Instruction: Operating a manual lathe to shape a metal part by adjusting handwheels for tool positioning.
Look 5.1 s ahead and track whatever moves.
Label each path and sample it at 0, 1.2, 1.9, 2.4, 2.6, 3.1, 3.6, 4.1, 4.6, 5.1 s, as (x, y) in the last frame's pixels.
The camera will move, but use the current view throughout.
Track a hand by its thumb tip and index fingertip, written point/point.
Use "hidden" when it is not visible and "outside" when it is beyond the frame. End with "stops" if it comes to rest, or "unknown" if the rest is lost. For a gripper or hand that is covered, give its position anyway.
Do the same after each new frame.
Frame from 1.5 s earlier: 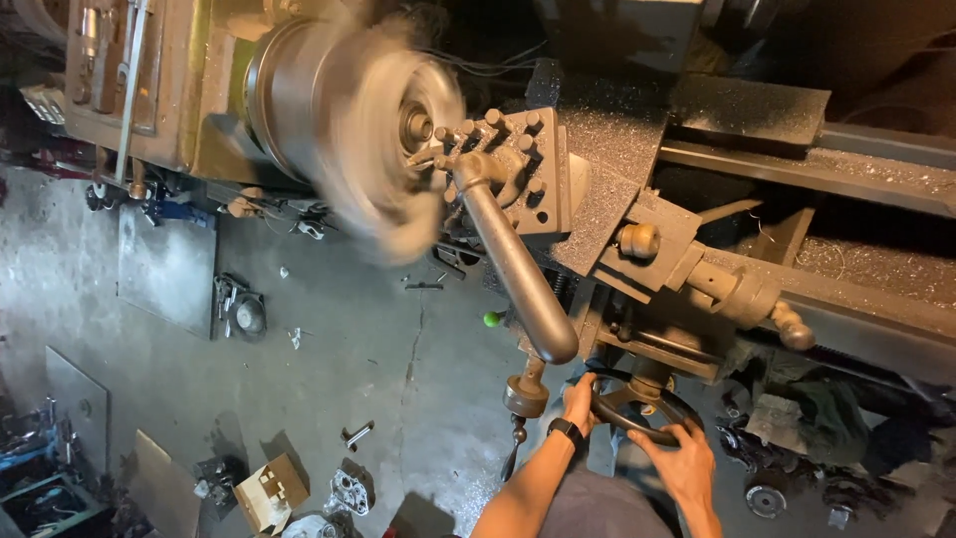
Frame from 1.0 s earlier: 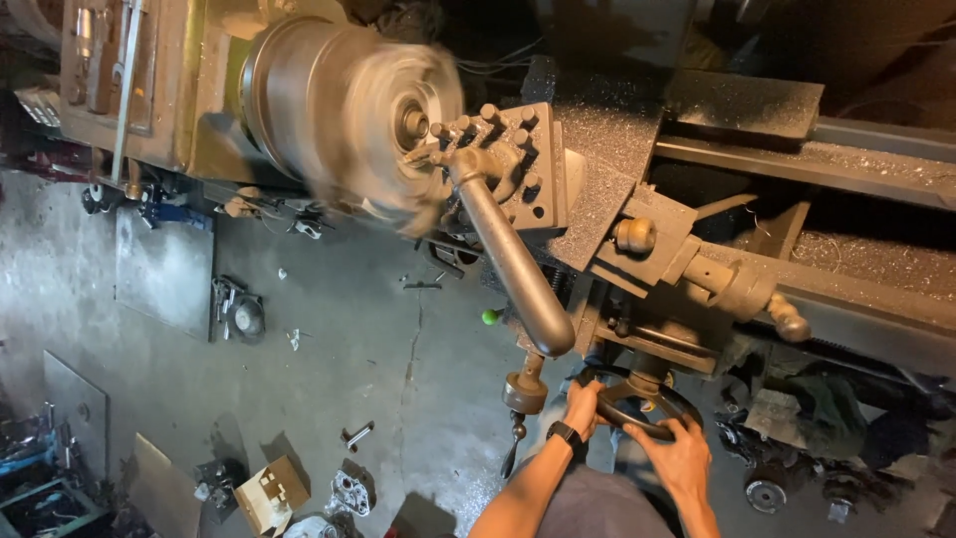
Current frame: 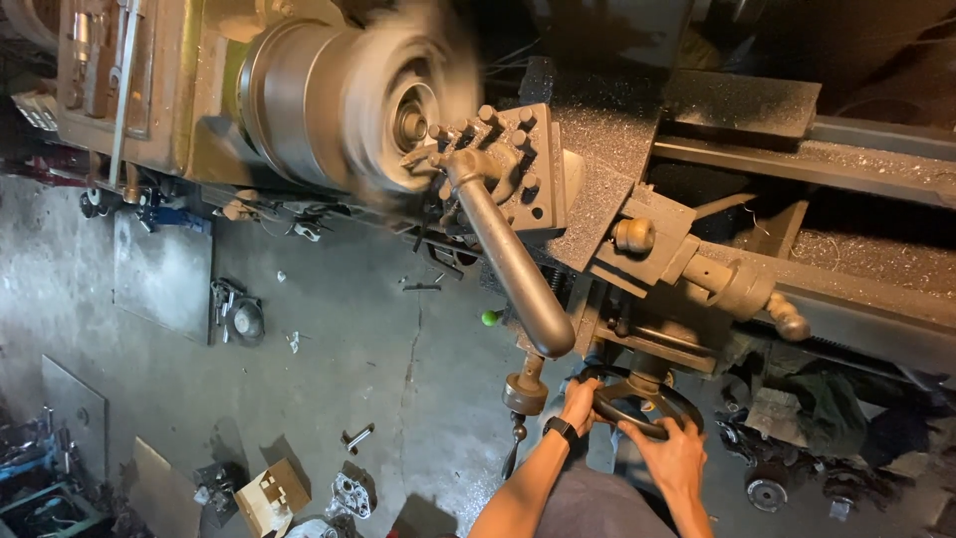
left hand: (599, 381)/(592, 385) (599, 382)/(591, 386) (521, 435)/(518, 376) (516, 433)/(533, 396) (518, 434)/(532, 399) (615, 441)/(607, 406) (634, 432)/(611, 409) (641, 431)/(620, 413) (649, 432)/(625, 416) (656, 431)/(633, 418)
right hand: (622, 425)/(655, 424) (623, 426)/(657, 425) (685, 416)/(687, 398) (685, 412)/(689, 399) (685, 411)/(688, 399) (680, 407)/(687, 396) (684, 403)/(689, 399) (687, 398)/(692, 398) (683, 393)/(690, 395) (667, 400)/(695, 412)

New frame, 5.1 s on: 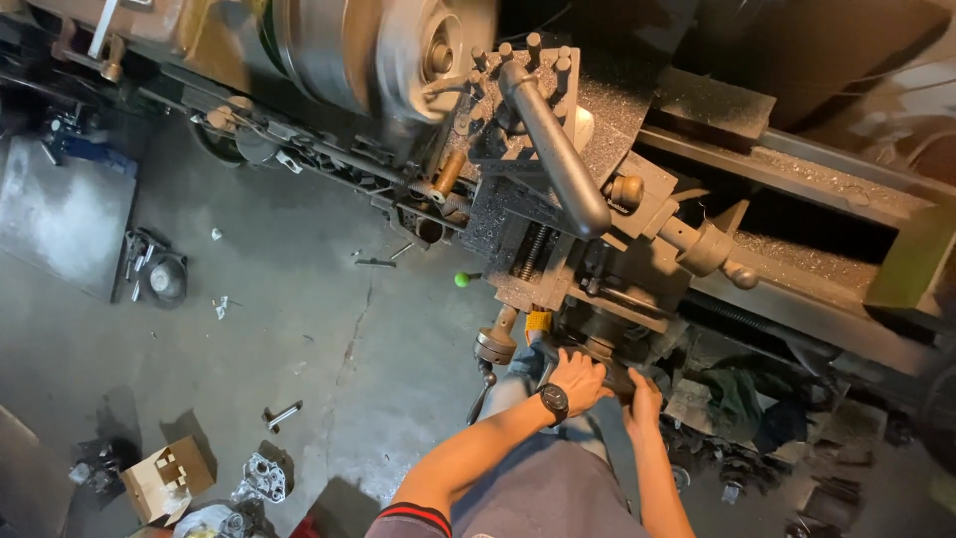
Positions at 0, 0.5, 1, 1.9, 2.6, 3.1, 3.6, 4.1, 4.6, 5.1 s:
left hand: (610, 390)/(591, 378) (614, 395)/(592, 381) (620, 397)/(598, 378) (621, 392)/(604, 381) (590, 390)/(587, 359) (594, 388)/(591, 358) (602, 389)/(593, 360) (608, 393)/(595, 362) (615, 395)/(598, 365) (623, 396)/(604, 362)

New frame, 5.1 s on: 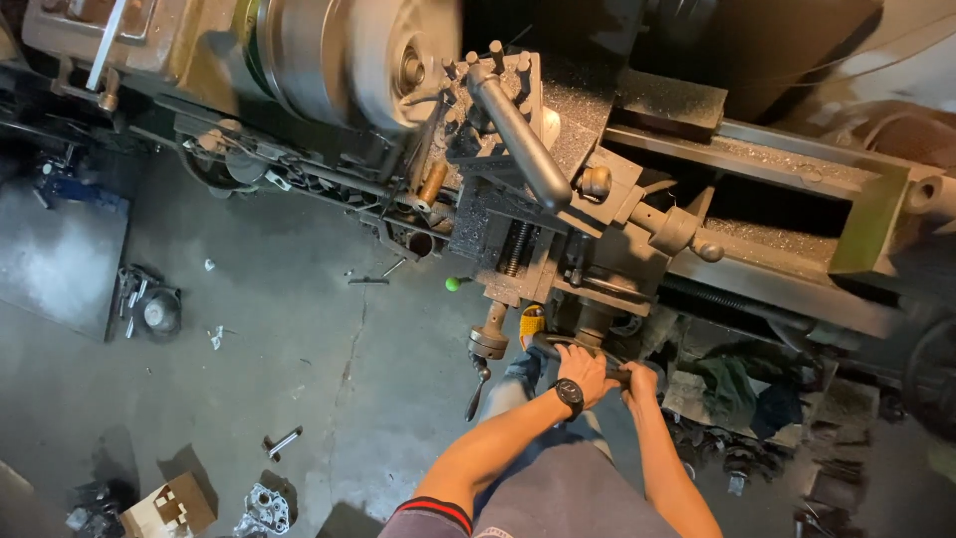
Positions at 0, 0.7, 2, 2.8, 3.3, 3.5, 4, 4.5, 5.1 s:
left hand: (618, 383)/(597, 352) (626, 386)/(603, 352) (595, 375)/(568, 364) (607, 382)/(573, 366) (614, 381)/(575, 371) (617, 385)/(579, 372) (597, 378)/(578, 348) (587, 371)/(559, 358) (595, 374)/(567, 360)
right hand: (618, 366)/(631, 366) (617, 363)/(633, 364) (614, 362)/(617, 362) (612, 355)/(628, 364) (620, 361)/(627, 366) (621, 361)/(625, 365) (622, 359)/(626, 363) (620, 357)/(623, 360) (635, 349)/(635, 362)

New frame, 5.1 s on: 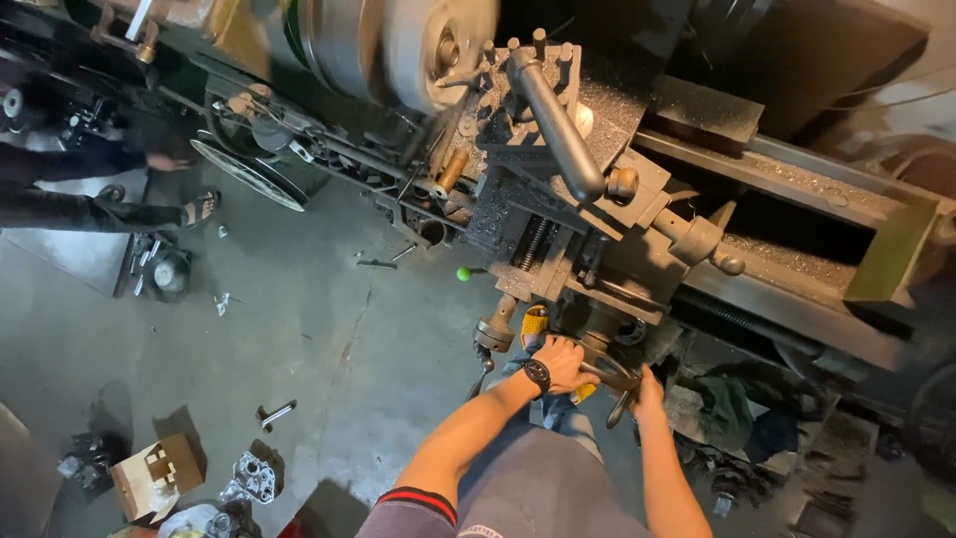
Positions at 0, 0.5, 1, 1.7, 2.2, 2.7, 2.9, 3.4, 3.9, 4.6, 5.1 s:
left hand: (597, 379)/(571, 362) (607, 385)/(577, 365) (614, 390)/(584, 366) (622, 392)/(593, 369) (627, 394)/(600, 370) (590, 377)/(568, 352) (591, 372)/(577, 353) (596, 378)/(586, 354) (604, 382)/(588, 358) (620, 384)/(590, 362) (628, 385)/(593, 364)
right hand: (640, 359)/(637, 372) (619, 372)/(634, 381) (624, 375)/(633, 382) (620, 372)/(631, 377) (621, 372)/(626, 374) (619, 365)/(627, 368) (615, 362)/(625, 369) (610, 362)/(618, 373) (635, 357)/(630, 368) (626, 367)/(630, 371) (628, 367)/(633, 376)

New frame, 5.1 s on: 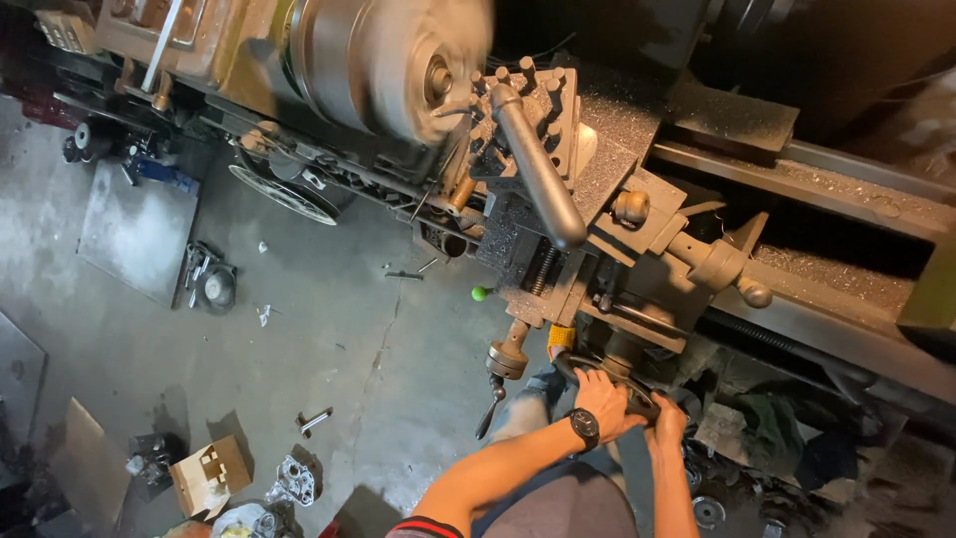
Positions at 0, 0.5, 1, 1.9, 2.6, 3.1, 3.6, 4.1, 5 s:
left hand: (648, 420)/(611, 395) (654, 422)/(617, 395) (647, 416)/(629, 397) (499, 399)/(514, 355) (510, 398)/(519, 357) (508, 402)/(513, 352) (508, 401)/(519, 359) (507, 403)/(516, 355) (501, 403)/(505, 367)
right hand: (653, 394)/(658, 405) (654, 392)/(660, 403) (654, 392)/(652, 391) (638, 413)/(636, 404) (626, 411)/(641, 414) (618, 408)/(635, 414) (610, 405)/(635, 407) (600, 399)/(634, 402) (644, 391)/(659, 394)

